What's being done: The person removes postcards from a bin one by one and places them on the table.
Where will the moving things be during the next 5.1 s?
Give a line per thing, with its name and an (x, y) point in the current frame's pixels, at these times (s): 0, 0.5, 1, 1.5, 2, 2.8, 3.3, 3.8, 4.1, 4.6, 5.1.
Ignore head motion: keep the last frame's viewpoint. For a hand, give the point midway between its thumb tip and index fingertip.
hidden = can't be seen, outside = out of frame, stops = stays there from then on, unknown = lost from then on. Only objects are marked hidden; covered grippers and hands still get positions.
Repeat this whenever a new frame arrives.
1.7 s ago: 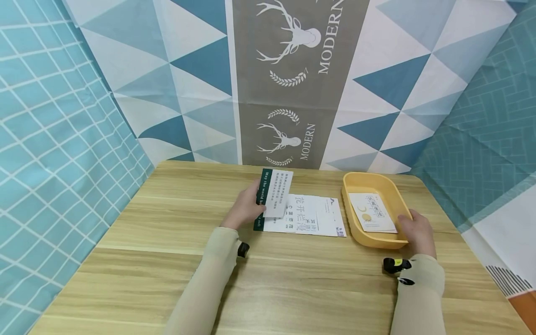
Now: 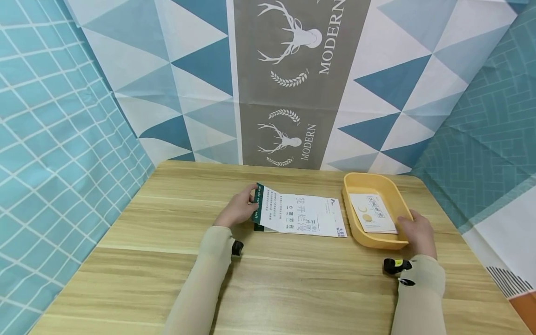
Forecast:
left hand: (253, 196) (249, 199) (246, 204) (246, 206) (244, 207) (245, 206) (246, 209) (246, 208) (246, 207) (248, 207) (342, 240)

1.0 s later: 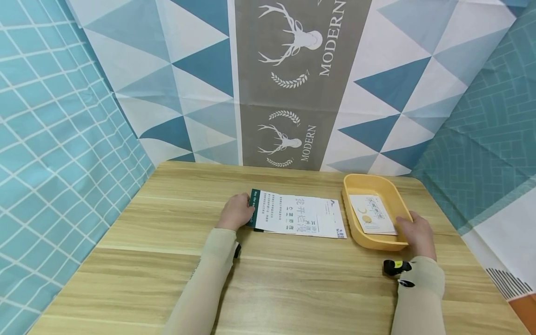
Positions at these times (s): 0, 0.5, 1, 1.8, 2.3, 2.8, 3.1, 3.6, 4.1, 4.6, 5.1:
left hand: (246, 205) (246, 207) (244, 208) (245, 207) (246, 209) (246, 209) (246, 207) (248, 207) (342, 241) (388, 238) (382, 230)

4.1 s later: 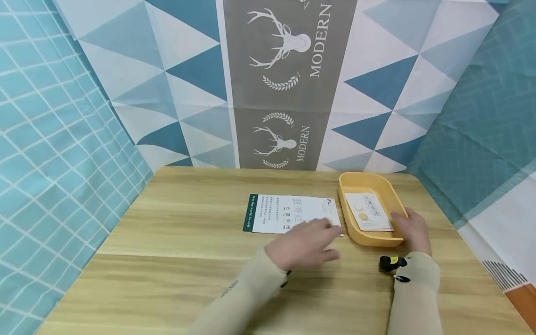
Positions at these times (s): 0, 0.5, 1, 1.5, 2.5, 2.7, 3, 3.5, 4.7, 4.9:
white postcard with yellow moon: (368, 211) (368, 211) (367, 207) (367, 205) (371, 206) (370, 204) (369, 203) (385, 203) (265, 189) (260, 192)
left hand: (336, 238) (382, 234) (377, 227) (375, 228) (379, 225) (381, 222) (383, 218) (376, 208) (251, 175) (243, 175)

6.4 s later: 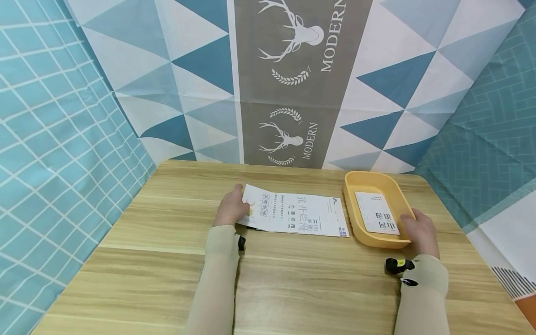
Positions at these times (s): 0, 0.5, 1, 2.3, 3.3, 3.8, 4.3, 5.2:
white postcard with yellow moon: (256, 207) (256, 209) (256, 209) (257, 210) (257, 211) (262, 216) stops
left hand: (237, 195) (239, 200) (240, 204) (241, 208) (240, 205) (328, 205) (377, 224) (377, 231)

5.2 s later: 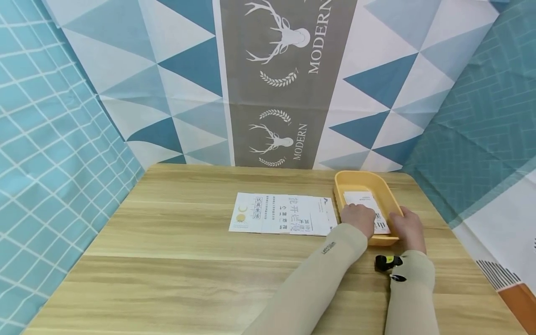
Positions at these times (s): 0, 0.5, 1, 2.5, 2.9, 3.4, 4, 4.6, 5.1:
white postcard with four large black characters: (368, 208) (368, 206) (374, 207) (280, 196) (243, 201) (227, 206) (235, 211) stops
left hand: (366, 229) (367, 221) (367, 211) (265, 188) (225, 188) (210, 196) (223, 204) (224, 198) (225, 204)

